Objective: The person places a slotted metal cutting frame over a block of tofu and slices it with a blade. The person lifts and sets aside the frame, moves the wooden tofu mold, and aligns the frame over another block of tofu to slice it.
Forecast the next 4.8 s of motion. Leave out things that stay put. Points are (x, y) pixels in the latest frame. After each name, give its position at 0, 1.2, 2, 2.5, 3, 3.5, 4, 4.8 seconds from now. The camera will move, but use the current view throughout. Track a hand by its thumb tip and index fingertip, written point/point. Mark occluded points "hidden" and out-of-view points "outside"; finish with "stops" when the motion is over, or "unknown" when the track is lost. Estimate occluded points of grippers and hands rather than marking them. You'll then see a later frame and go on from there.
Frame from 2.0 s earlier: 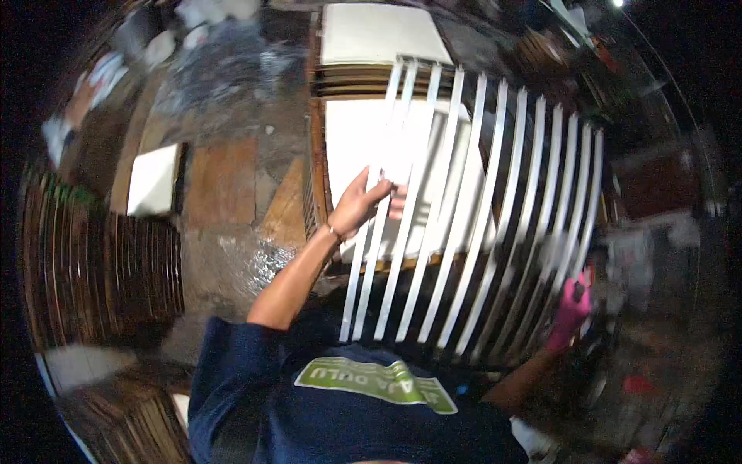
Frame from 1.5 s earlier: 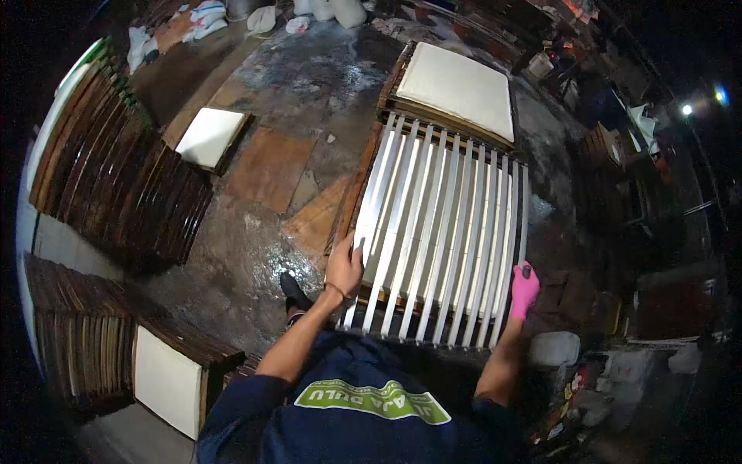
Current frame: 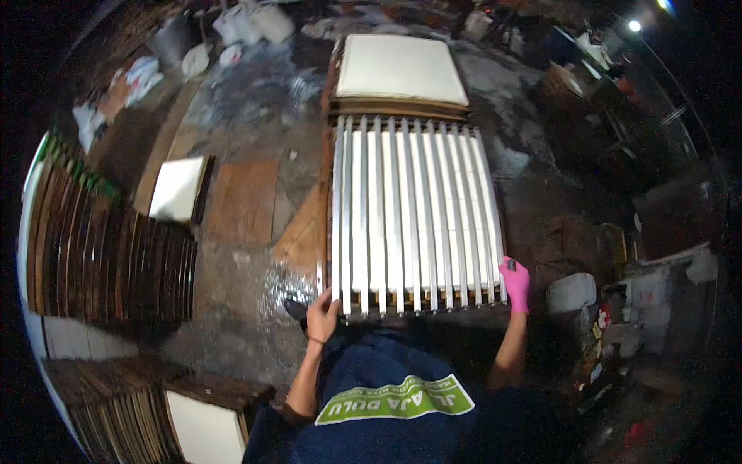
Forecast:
slotted metal cutting frame: (415, 211) (417, 223) (401, 213) (396, 203) (403, 209) (407, 218) (401, 208) (411, 217)
small knife with dark handle: (511, 266) (509, 280) (553, 236) (391, 129) (353, 151) (358, 312) (394, 131) (379, 319)
left hand: (336, 301)/(331, 287) (330, 296)/(326, 293) (324, 215)/(319, 195) (343, 216)/(346, 194) stops
right hand: (501, 265)/(505, 259) (500, 281)/(502, 272) (568, 228)/(563, 219) (386, 124)/(386, 121) (345, 154)/(350, 143) (351, 320)/(353, 300) (386, 128)/(385, 127) (373, 321)/(372, 305)

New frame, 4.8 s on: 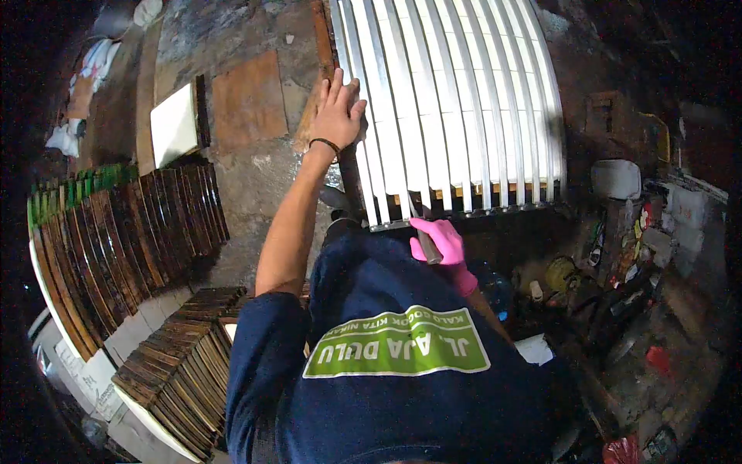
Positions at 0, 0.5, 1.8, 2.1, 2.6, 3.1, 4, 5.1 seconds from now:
slotted metal cutting frame: (452, 99) (449, 89) (455, 88) (448, 84) (451, 91) (455, 85) (460, 94) (468, 103)
small knife with dark handle: (424, 235) (575, 113) (601, 70) outside (415, 79) (501, 109) (473, 237) (494, 240)
left hand: (362, 102)/(356, 79) (354, 126)/(334, 109) (381, 85)/(366, 56) (383, 74)/(377, 48) (384, 74)/(378, 48) (404, 71)/(396, 43) (407, 76)/(402, 49) (405, 77)/(403, 49)
right hand: (416, 236)/(415, 220) (562, 108)/(566, 98) (590, 54)/(599, 40) outside (405, 80)/(409, 62) (490, 103)/(488, 104) (462, 232)/(467, 221) (481, 230)/(487, 219)

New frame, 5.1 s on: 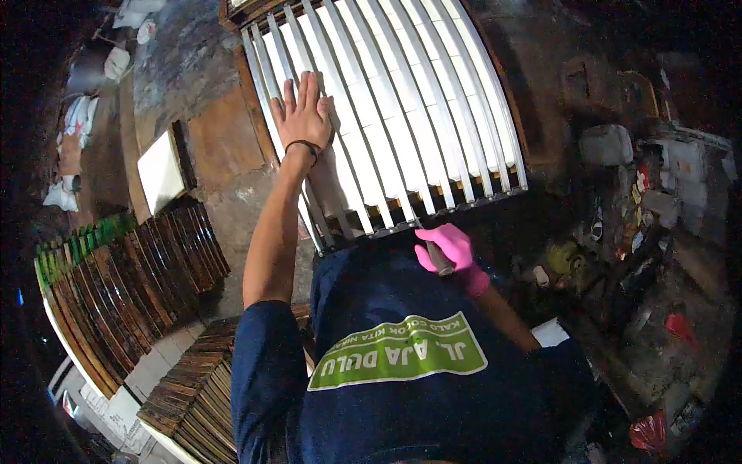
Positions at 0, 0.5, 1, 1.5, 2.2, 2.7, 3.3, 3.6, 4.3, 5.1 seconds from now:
slotted metal cutting frame: (383, 110) (364, 97) (380, 104) (379, 89) (385, 87) (389, 84) (383, 84) (400, 99) (389, 82) (401, 86)
small knife with dark handle: (434, 249) outside (426, 151) (467, 31) (437, 117) (490, 48) (436, 50) (498, 222) outside (549, 173)
left hand: (321, 100)/(312, 73) (321, 100)/(309, 72) (321, 99)/(312, 72) (369, 88)/(359, 59) (385, 96)/(375, 67) stops
right hand: (419, 241)/(420, 229) outside (414, 164)/(415, 147) (456, 26)/(456, 31) (425, 126)/(428, 109) (476, 42)/(476, 47) (422, 54)/(425, 39) (483, 215)/(488, 200) outside (539, 156)/(547, 165)

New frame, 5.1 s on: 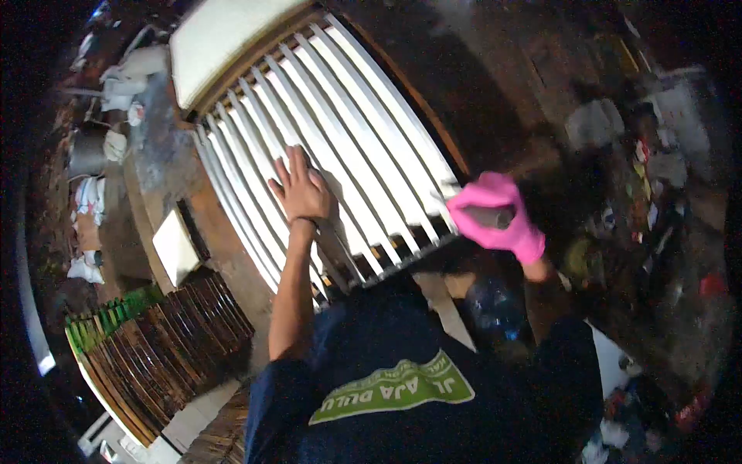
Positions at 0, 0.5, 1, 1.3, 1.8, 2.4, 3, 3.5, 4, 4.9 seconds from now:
slotted metal cutting frame: (325, 157) (309, 161) (329, 165) (329, 167) (296, 185) (261, 164) (117, 224) (115, 179) (113, 55) (159, 22)
small knife with dark handle: (473, 211) outside (413, 140) (487, 248) (456, 168) (510, 170) (175, 309) (135, 226) (122, 44) (131, 108)
left hand: (311, 174)/(296, 147) (311, 173)/(296, 147) (312, 173)/(299, 145) (312, 173)/(297, 148) (274, 277)/(261, 274) (226, 315)/(212, 302) (157, 313)/(158, 306) (136, 257)/(139, 253) (102, 130)/(103, 127) outside
right hand: (455, 196)/(469, 202) (297, 15)/(312, 13) (398, 151)/(400, 137) (468, 249)/(468, 242) (448, 174)/(449, 153) (485, 162)/(516, 156) (165, 285)/(167, 274) (133, 201)/(129, 189) (124, 47)/(127, 38) (138, 96)/(140, 101)

